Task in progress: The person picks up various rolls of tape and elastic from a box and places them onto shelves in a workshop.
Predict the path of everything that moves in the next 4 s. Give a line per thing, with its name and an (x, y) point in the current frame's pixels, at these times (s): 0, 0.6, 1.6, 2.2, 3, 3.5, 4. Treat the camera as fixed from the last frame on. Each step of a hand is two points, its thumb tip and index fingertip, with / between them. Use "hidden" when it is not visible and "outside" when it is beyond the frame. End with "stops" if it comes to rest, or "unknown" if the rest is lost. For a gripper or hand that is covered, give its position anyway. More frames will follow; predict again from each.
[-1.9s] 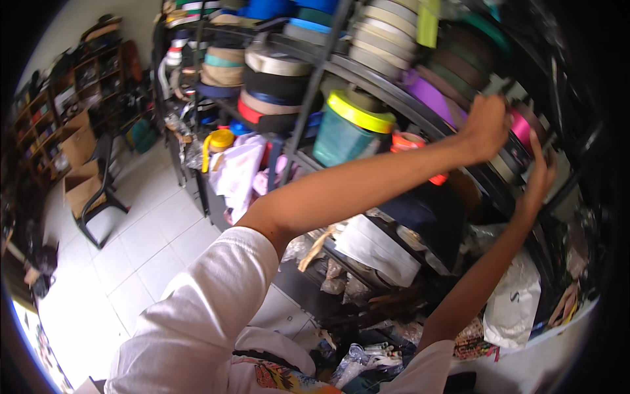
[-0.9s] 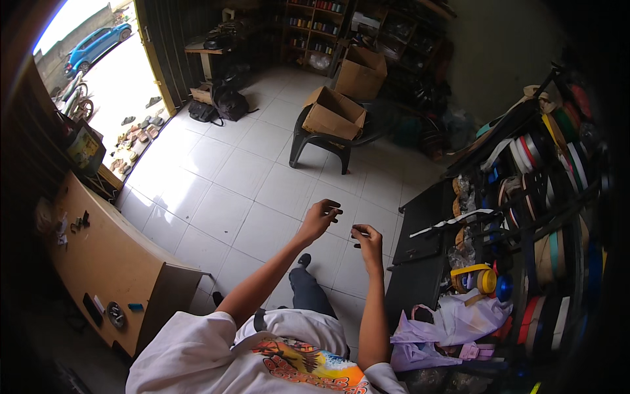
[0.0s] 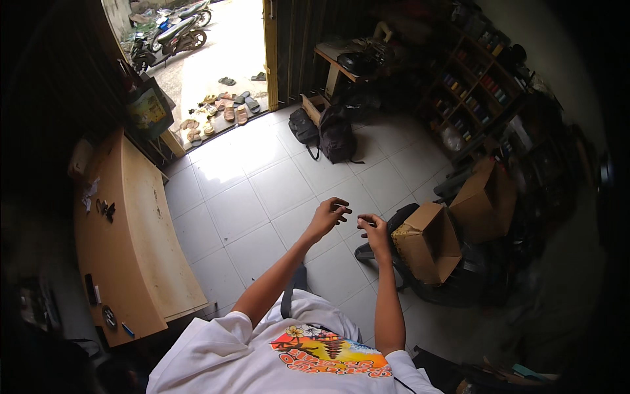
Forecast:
navy blue webbing roll: hidden hidden (470, 219) (470, 219) (458, 219) (481, 205) (488, 177)
left hand: (346, 206)/(347, 205) (411, 158)/(411, 163) (472, 137)/(470, 142) (499, 181)/(497, 184) (467, 202)/(464, 204) (481, 205)/(477, 207) (484, 181)/(483, 188)
right hand: (360, 217)/(359, 215) (414, 181)/(412, 183) (464, 149)/(461, 152) (490, 208)/(488, 213) (458, 217)/(457, 228) (479, 200)/(482, 209) (487, 172)/(489, 183)

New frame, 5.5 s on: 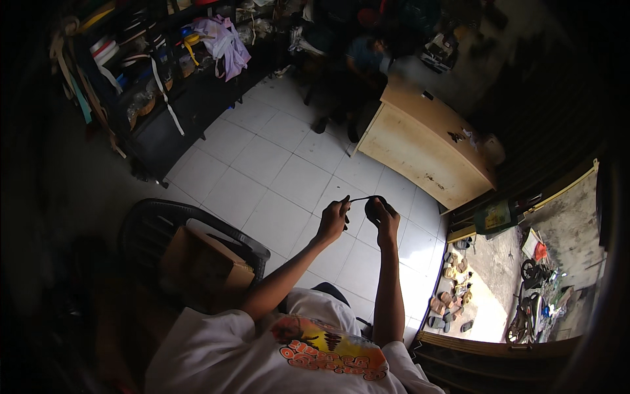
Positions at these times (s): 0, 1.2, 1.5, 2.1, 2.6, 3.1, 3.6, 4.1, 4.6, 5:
navy blue webbing roll: (375, 210) (289, 64) (283, 44) (278, 10) outside outside outside outside outside outside
left hand: (351, 202)/(350, 207) (284, 63)/(286, 67) (279, 44)/(277, 47) (280, 12)/(272, 12) outside outside outside outside outside outside
right hand: (377, 200)/(373, 201) (288, 63)/(288, 64) (282, 42)/(286, 45) (282, 9)/(280, 13) outside outside outside outside outside outside

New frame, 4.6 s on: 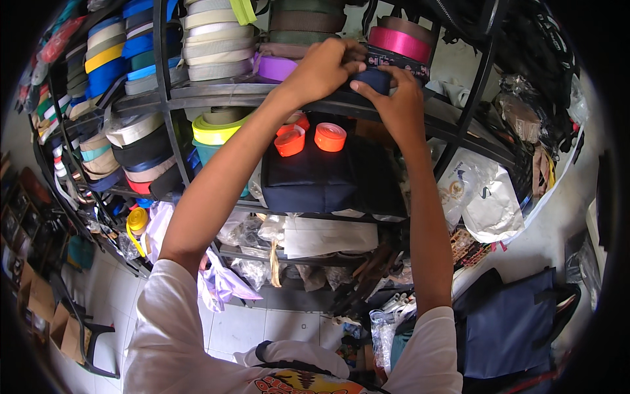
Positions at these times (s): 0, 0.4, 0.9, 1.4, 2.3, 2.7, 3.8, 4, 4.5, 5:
navy blue webbing roll: (372, 82) (369, 81) (358, 82) hidden hidden hidden hidden hidden hidden hidden
left hand: (362, 62)/(360, 48) (359, 74)/(358, 59) (287, 108)/(285, 94) (113, 323)/(110, 316) unknown
right hand: (355, 86)/(383, 70) (359, 87)/(384, 74) (341, 123)/(349, 116) (116, 321)/(116, 316) (64, 373)/(65, 372) unknown

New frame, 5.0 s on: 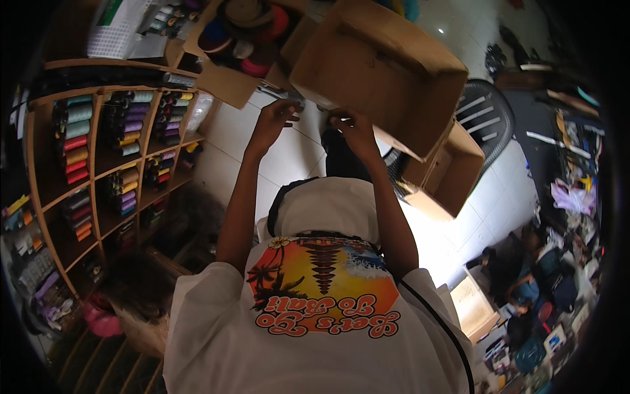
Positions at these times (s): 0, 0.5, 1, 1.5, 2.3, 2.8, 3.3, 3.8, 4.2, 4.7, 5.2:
tan webbing roll: (243, 10) (243, 10) (252, 10) (248, 11) (222, 12) (238, 42) (393, 239) (426, 314) (461, 325) (480, 333) (518, 309)
left hand: (294, 109)/(298, 106) (250, 50)/(243, 49) (267, 17)/(245, 8) (265, 20)/(247, 8) (234, 18)/(241, 16) (247, 51)/(256, 42) (387, 218)/(390, 204) (426, 302)/(424, 291) (458, 317)/(457, 310) (481, 325)/(483, 317) (519, 300)/(518, 294)
right hand: (333, 121)/(333, 114) (273, 34)/(284, 29) (283, 11)/(299, 17) (278, 8)/(283, 10) (242, 8)/(249, 2) (257, 40)/(266, 36) (414, 218)/(415, 204) (447, 306)/(447, 298) (469, 314)/(466, 307) (483, 329)/(482, 323) (521, 302)/(521, 298)

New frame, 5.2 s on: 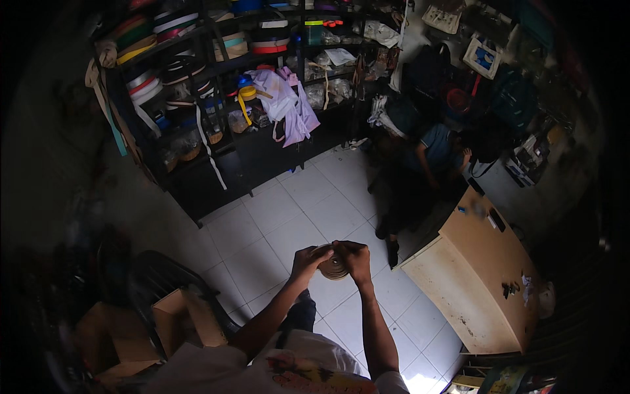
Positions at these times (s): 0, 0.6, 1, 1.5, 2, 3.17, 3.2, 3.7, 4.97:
tan webbing roll: (334, 263) (336, 162) (354, 118) (347, 74) (354, 47) outside outside outside hidden
left hand: (333, 252)/(330, 250) (336, 152)/(331, 153) (358, 120)/(351, 111) (351, 79)/(341, 72) (354, 51)/(347, 45) outside outside outside (321, 94)/(314, 100)
right hand: (340, 244)/(338, 242) (339, 150)/(335, 151) (361, 114)/(358, 114) (350, 78)/(348, 72) (354, 53)/(355, 45) outside outside outside (323, 94)/(320, 98)

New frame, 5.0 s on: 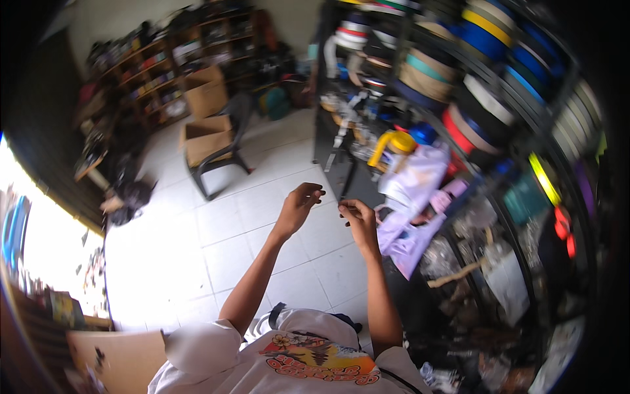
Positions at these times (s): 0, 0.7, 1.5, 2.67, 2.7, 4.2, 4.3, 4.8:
black elastic roll: hidden hidden hidden (166, 62) (166, 62) (183, 56) stops
left hand: (319, 191)/(320, 188) (168, 177)/(168, 177) (113, 150)/(114, 152) (143, 91)/(146, 92) (144, 89)/(147, 91) (187, 70)/(189, 71) stops
right hand: (341, 208)/(339, 205) (186, 170)/(187, 172) (123, 140)/(124, 142) (155, 92)/(157, 94) (155, 91)/(157, 93) (188, 72)/(198, 69) stops

